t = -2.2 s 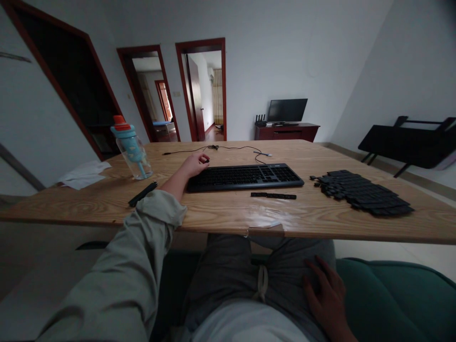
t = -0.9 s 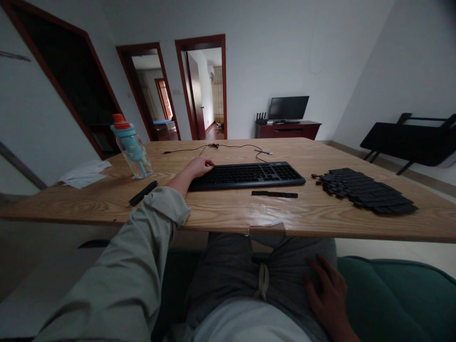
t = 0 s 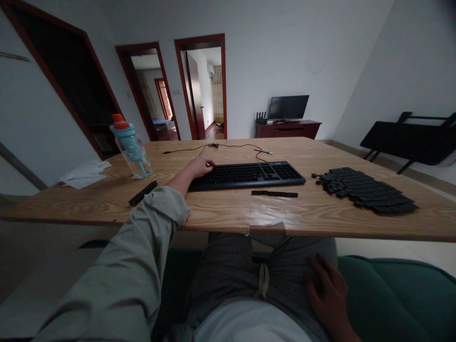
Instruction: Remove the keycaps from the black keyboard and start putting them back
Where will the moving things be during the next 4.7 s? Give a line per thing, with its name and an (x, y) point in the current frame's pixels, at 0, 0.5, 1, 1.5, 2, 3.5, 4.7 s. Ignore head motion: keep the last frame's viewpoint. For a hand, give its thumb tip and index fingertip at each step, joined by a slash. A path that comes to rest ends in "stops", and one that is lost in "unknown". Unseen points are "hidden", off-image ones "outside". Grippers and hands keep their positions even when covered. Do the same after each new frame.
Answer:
black keycap: (254, 193) (254, 193) (254, 193) (254, 193) (254, 193) (215, 158) (217, 167)

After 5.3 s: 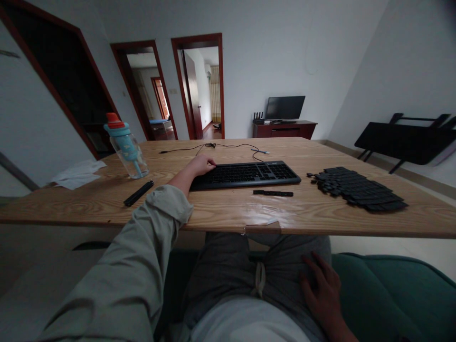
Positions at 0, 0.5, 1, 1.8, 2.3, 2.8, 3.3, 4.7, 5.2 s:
black keycap: (256, 192) (256, 192) (256, 192) (256, 192) (256, 192) (254, 189) (213, 161) (219, 166) hidden
left hand: (214, 167)/(216, 167) (214, 168)/(217, 167) (212, 171)/(218, 169) (208, 170)/(215, 168) (235, 174)/(239, 174) (251, 191)/(253, 191) (214, 162)/(218, 161) (218, 167)/(220, 166) (216, 171)/(220, 171)

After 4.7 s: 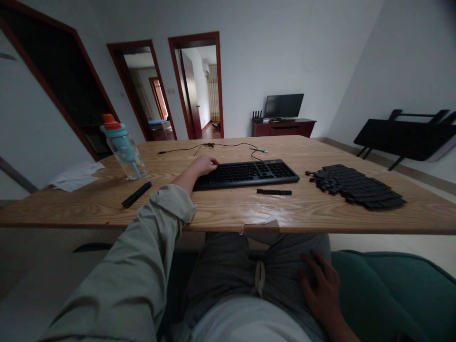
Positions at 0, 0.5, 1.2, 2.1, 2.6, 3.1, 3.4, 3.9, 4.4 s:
black keycap: (259, 191) (259, 191) (259, 191) (259, 190) (226, 160) (216, 164) (214, 165) (220, 164) (220, 165)
left hand: (217, 167)/(219, 166) (215, 171)/(218, 171) (211, 168)/(217, 167) (260, 193)/(262, 192) (230, 164)/(232, 163) (217, 165)/(219, 165) (213, 166)/(216, 164) (219, 165)/(222, 163) (221, 166)/(222, 165)

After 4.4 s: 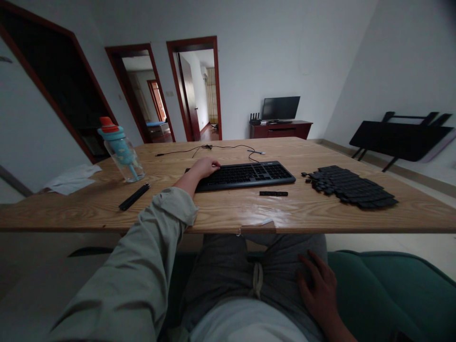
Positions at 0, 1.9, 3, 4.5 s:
black keycap: (262, 193) (262, 193) (262, 193) (218, 159)

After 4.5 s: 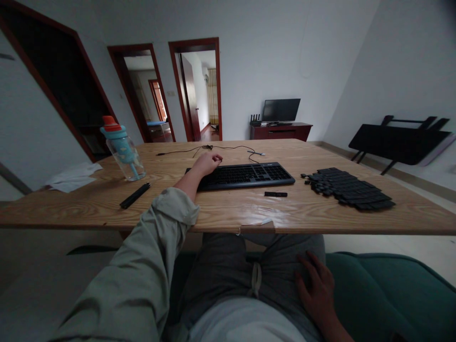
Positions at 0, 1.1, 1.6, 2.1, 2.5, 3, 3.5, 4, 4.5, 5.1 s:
black keycap: (219, 159) (222, 167) (223, 166) (223, 167) (222, 166) (223, 167) (222, 167) (223, 167) hidden hidden
left hand: (220, 162)/(222, 161) (223, 168)/(225, 168) (223, 168)/(225, 167) (223, 168)/(226, 167) (222, 167)/(225, 166) (223, 167)/(225, 167) (222, 167)/(225, 167) (222, 168)/(225, 168) (219, 171)/(224, 168) (215, 173)/(217, 172)

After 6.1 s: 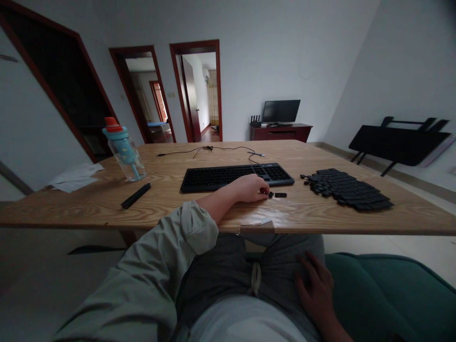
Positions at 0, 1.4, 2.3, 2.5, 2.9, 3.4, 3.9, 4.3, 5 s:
black keycap: (266, 193) (228, 167) hidden hidden hidden hidden hidden hidden hidden
left hand: (265, 197)/(267, 197) (228, 168)/(230, 167) (223, 174)/(230, 169) (223, 173)/(230, 169) (231, 172)/(233, 171) (266, 197)/(271, 196) (262, 197)/(269, 195) (257, 198)/(268, 195) (260, 194)/(264, 194)

